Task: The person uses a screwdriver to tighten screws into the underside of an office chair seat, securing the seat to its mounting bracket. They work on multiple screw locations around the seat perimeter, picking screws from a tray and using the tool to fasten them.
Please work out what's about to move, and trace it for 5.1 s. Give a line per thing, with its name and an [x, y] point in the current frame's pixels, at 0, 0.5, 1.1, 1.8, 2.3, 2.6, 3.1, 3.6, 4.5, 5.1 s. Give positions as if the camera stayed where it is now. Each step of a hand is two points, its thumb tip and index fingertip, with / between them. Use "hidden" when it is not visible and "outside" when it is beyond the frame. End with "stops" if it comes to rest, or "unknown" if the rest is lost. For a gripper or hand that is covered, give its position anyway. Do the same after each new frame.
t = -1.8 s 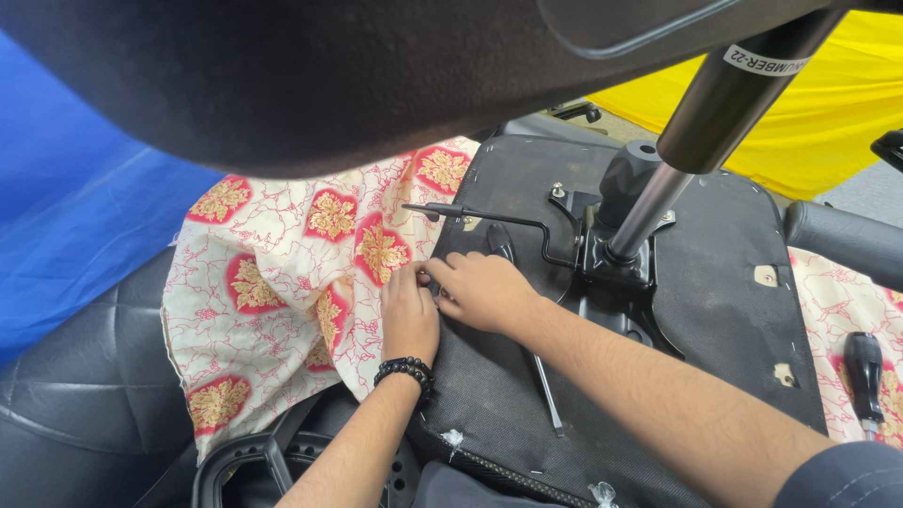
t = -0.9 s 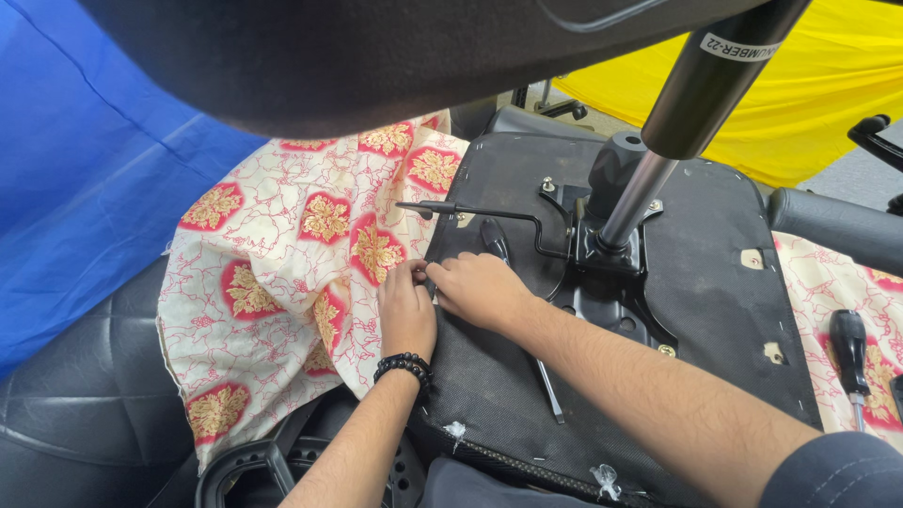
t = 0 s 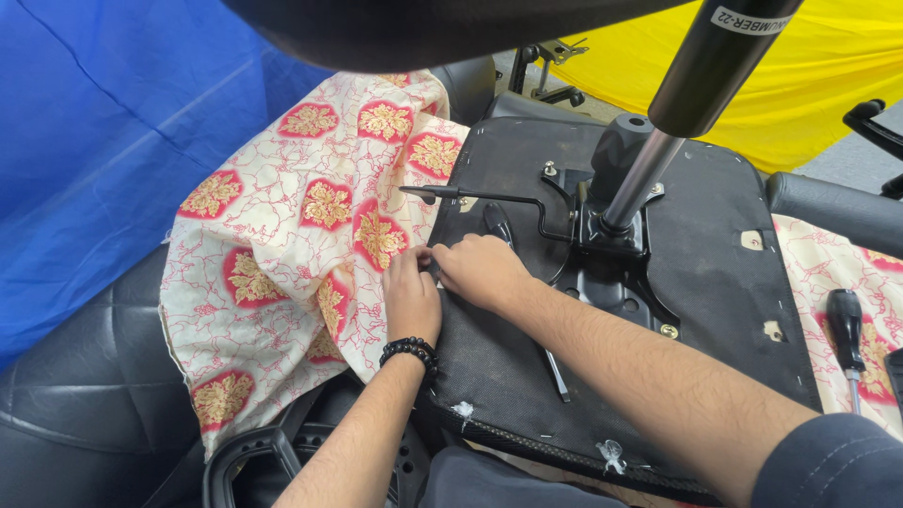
black-handled long flathead screwdriver: [502, 233] [502, 233] [502, 233] [545, 298] [561, 302] [605, 297] [550, 204] [561, 99] [514, 156] [536, 120]
small metal screw: [426, 261] hidden hidden outside hidden hidden hidden hidden hidden hidden
left hand: [421, 275]/[425, 253] [427, 274]/[427, 252] [445, 285]/[438, 267] [560, 329]/[533, 305] [554, 314]/[533, 276] [587, 315]/[558, 284] [490, 272]/[469, 253] [469, 215]/[464, 206] [465, 237]/[459, 207] [471, 231]/[459, 204]
right hand: [442, 278]/[444, 260] [436, 275]/[433, 256] [555, 277]/[552, 271] outside [800, 340]/[775, 332] [672, 282]/[643, 297] [540, 191]/[541, 201] [570, 76]/[567, 78] [541, 112]/[543, 112] [536, 110]/[544, 98]

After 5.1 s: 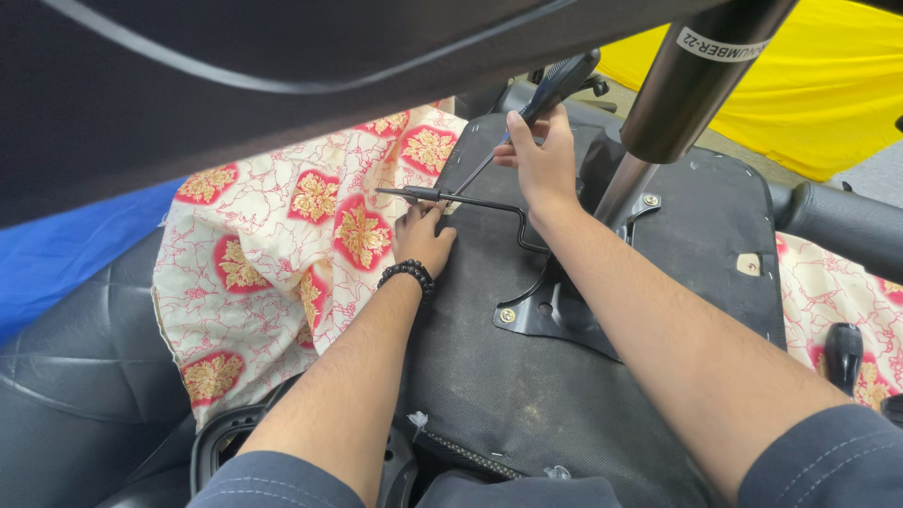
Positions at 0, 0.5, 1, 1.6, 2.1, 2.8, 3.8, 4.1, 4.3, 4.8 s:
black-handled long flathead screwdriver: [515, 128] [506, 119] [505, 118] [492, 116] [492, 138] [465, 148] hidden hidden hidden hidden
left hand: [454, 234]/[445, 203] [449, 235]/[444, 205] [438, 237]/[437, 205] [442, 235]/[436, 202] [451, 229]/[441, 205] [456, 221]/[446, 198] [450, 163]/[435, 159] [460, 134]/[447, 140] [466, 132]/[453, 138] [459, 140]/[453, 136]
right hand: [516, 117]/[529, 101] [494, 112]/[511, 97] [495, 108]/[514, 93] [481, 113]/[497, 87] [470, 145]/[465, 157] [456, 155]/[463, 165] [440, 156]/[444, 164] [458, 162]/[447, 165] [462, 165]/[448, 166] [466, 122]/[464, 115]

